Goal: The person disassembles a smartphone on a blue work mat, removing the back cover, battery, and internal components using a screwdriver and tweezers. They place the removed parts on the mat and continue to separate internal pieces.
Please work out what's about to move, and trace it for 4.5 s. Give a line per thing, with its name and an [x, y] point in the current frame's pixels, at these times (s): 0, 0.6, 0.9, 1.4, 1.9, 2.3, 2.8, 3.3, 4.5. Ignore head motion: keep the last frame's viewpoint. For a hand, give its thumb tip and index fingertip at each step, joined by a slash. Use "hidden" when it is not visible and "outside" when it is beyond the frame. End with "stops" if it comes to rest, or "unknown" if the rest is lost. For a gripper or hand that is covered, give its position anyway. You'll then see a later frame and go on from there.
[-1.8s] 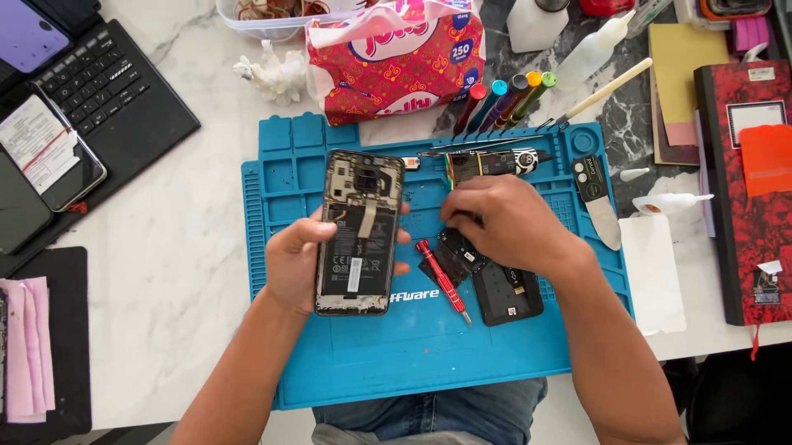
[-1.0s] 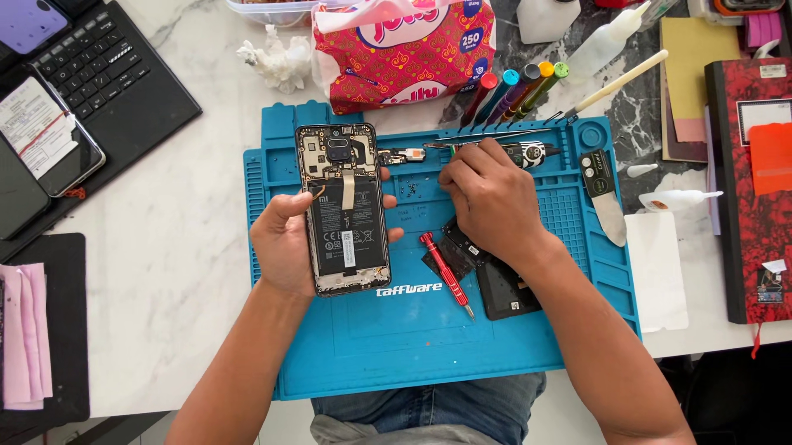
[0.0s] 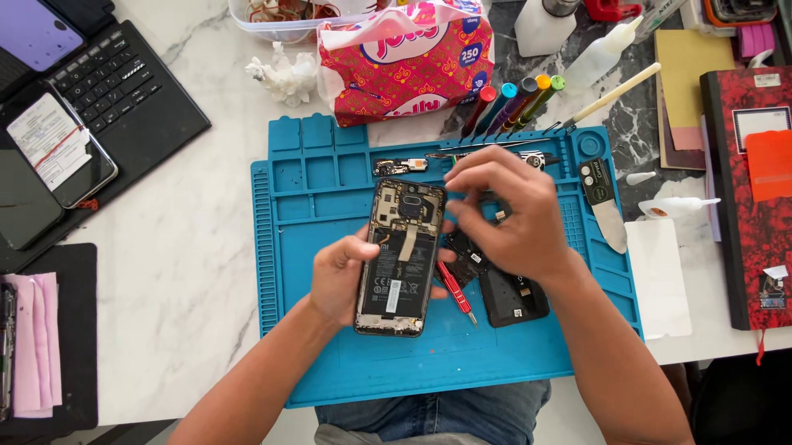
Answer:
opened smartphone with exposed battery: [400, 257] [412, 270] [408, 272] [407, 270] [401, 259] [406, 265] [409, 267] [407, 267] [419, 276]
black rear camera module: [412, 206] [432, 223] [432, 225] [425, 221] [407, 206] [412, 208] [414, 210] [411, 208] [421, 219]
left hand: [379, 251]/[426, 202] [395, 286]/[431, 220] [391, 292]/[432, 224] [389, 281]/[442, 219] [376, 264]/[430, 216] [386, 279]/[418, 209] [395, 292]/[413, 207] [391, 288]/[416, 206] [416, 302]/[414, 213]
right hand: [443, 200]/[445, 192] [428, 226]/[432, 212] [425, 232]/[433, 219] [457, 216]/[453, 209] [452, 210]/[449, 220] [427, 215]/[418, 222] [422, 221]/[416, 219] [430, 214]/[423, 213] [431, 235]/[430, 208]

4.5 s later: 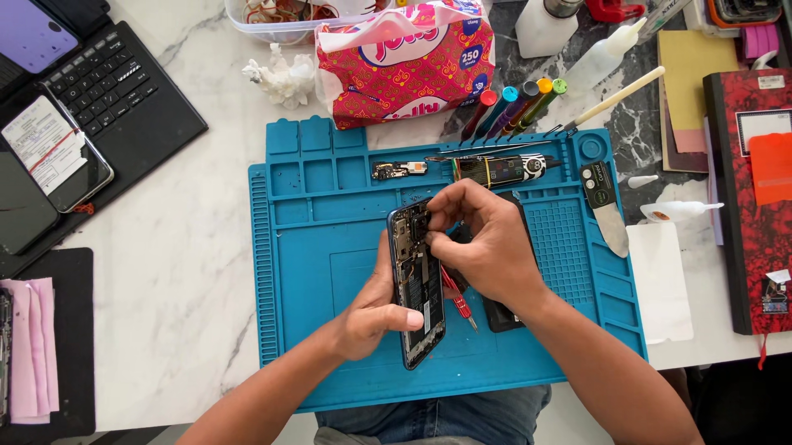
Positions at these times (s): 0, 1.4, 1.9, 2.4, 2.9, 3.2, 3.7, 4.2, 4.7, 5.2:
left hand: [414, 309]/[413, 217] [391, 269]/[406, 214] [401, 276]/[407, 214] [407, 276]/[406, 212] [400, 273]/[402, 212] [400, 274]/[403, 211] [396, 272]/[401, 212] [407, 277]/[405, 214] [398, 274]/[400, 212] [379, 260]/[400, 213]
right hand: [430, 240]/[428, 212] [433, 228]/[427, 212] [427, 228]/[423, 219] [430, 227]/[423, 234] [429, 225]/[421, 235] [429, 225]/[423, 238] [426, 225]/[423, 235] [424, 227]/[422, 247] [425, 227]/[422, 248] [432, 223]/[433, 232]

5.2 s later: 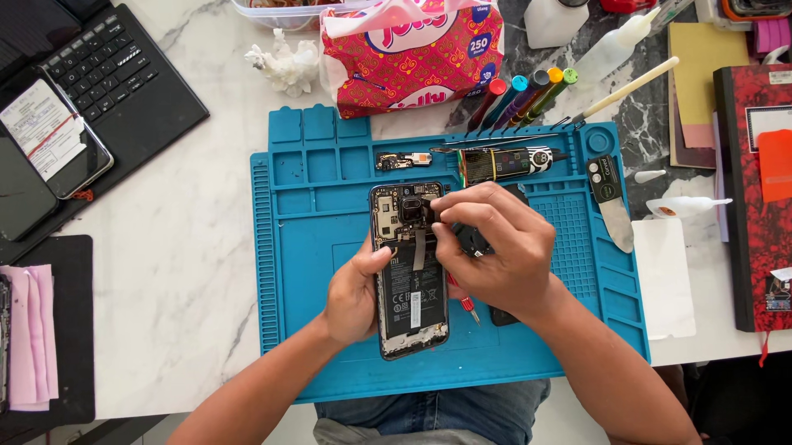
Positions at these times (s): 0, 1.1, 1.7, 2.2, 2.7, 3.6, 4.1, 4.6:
opened smartphone with exposed battery: [410, 269] [418, 276] [419, 278] [419, 282] [412, 275] [416, 277] [416, 280] [421, 295]
black rear camera module: [412, 209] hidden hidden hidden [421, 216] [427, 220] [431, 222] hidden
left hand: [384, 252]/[405, 206] [410, 276]/[429, 221] [409, 272]/[429, 217] [410, 277]/[433, 218] [403, 263]/[430, 211] [404, 269]/[428, 211] [407, 281]/[429, 219] [424, 286]/[446, 230]
right hand: [440, 215]/[441, 223] [429, 225]/[420, 231] [430, 232]/[423, 236] [422, 242]/[423, 239] [439, 222]/[429, 229] [433, 228]/[426, 232] [437, 222]/[437, 210] [443, 238]/[449, 236]

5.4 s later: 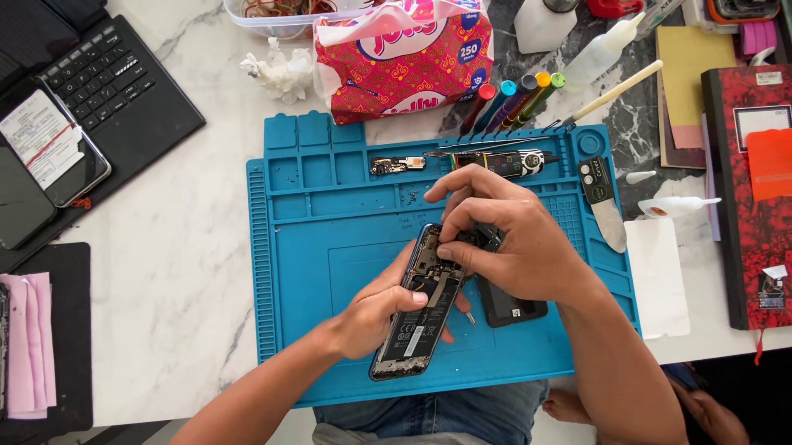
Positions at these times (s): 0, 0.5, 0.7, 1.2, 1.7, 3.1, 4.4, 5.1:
opened smartphone with exposed battery: [420, 302] [413, 293] [409, 284] [410, 284] [413, 284] [304, 205] [375, 242] [397, 247]
left hand: [427, 291]/[452, 239] [410, 281]/[447, 232] [398, 280]/[441, 233] [397, 288]/[431, 227] [399, 286]/[426, 231] [274, 202]/[307, 138] [352, 240]/[398, 181] [406, 253]/[410, 207]
right hand: [441, 244]/[447, 246] [460, 230]/[468, 220] [445, 252]/[461, 220] [427, 258]/[435, 225] [430, 248]/[448, 239] [453, 199]/[455, 191] [449, 190]/[450, 185] [432, 211]/[435, 185]

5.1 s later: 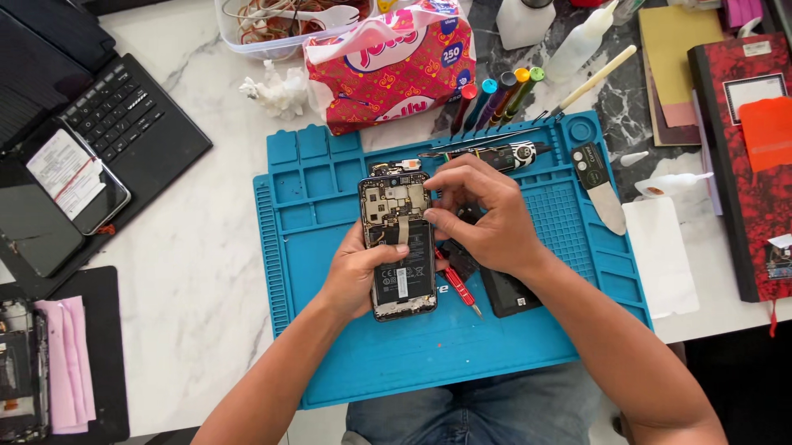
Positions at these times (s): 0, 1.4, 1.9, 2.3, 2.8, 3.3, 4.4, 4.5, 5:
opened smartphone with exposed battery: [398, 246] [414, 263] [413, 265] [411, 263] [406, 258] [407, 257] [404, 261] [400, 260] [399, 257]
left hand: [407, 251]/[407, 207] [433, 270]/[436, 228] [435, 277]/[434, 224] [424, 290]/[421, 231] [396, 286]/[412, 209] [371, 248]/[407, 196] [377, 263]/[422, 201] [374, 270]/[417, 202] [424, 264]/[420, 214]
right hand: [427, 209]/[427, 185] [445, 202]/[440, 184] [443, 204]/[437, 183] [428, 227]/[419, 202] [409, 248]/[395, 226] [408, 254]/[394, 237] [455, 207]/[446, 188] [455, 201]/[453, 184] [444, 204]/[441, 192]

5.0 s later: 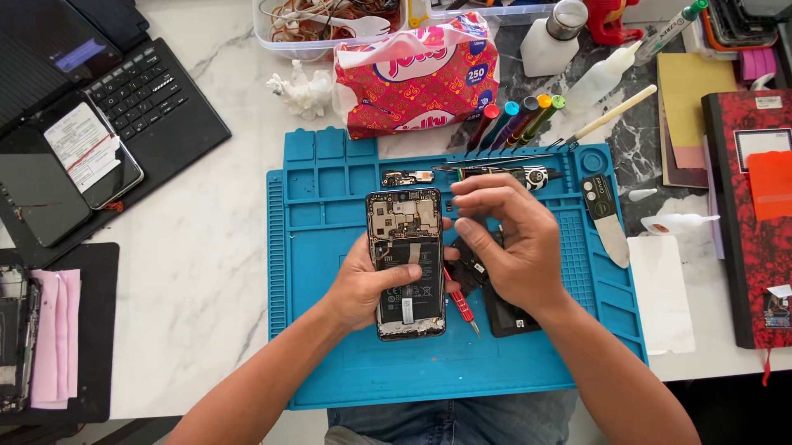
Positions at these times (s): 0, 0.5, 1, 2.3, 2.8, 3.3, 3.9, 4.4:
opened smartphone with exposed battery: [406, 263] [383, 242] [371, 228] [341, 210] [373, 232] stops
left hand: [430, 273]/[431, 223] [401, 248]/[403, 191] [389, 235]/[390, 179] [358, 215]/[348, 154] [392, 238]/[390, 182] stops
right hand: [457, 216]/[456, 204] [516, 193]/[520, 198] [596, 172]/[607, 180] [510, 188]/[508, 180] [451, 175]/[456, 164] [449, 170]/[449, 170] [452, 182]/[462, 177] [439, 166]/[440, 161]

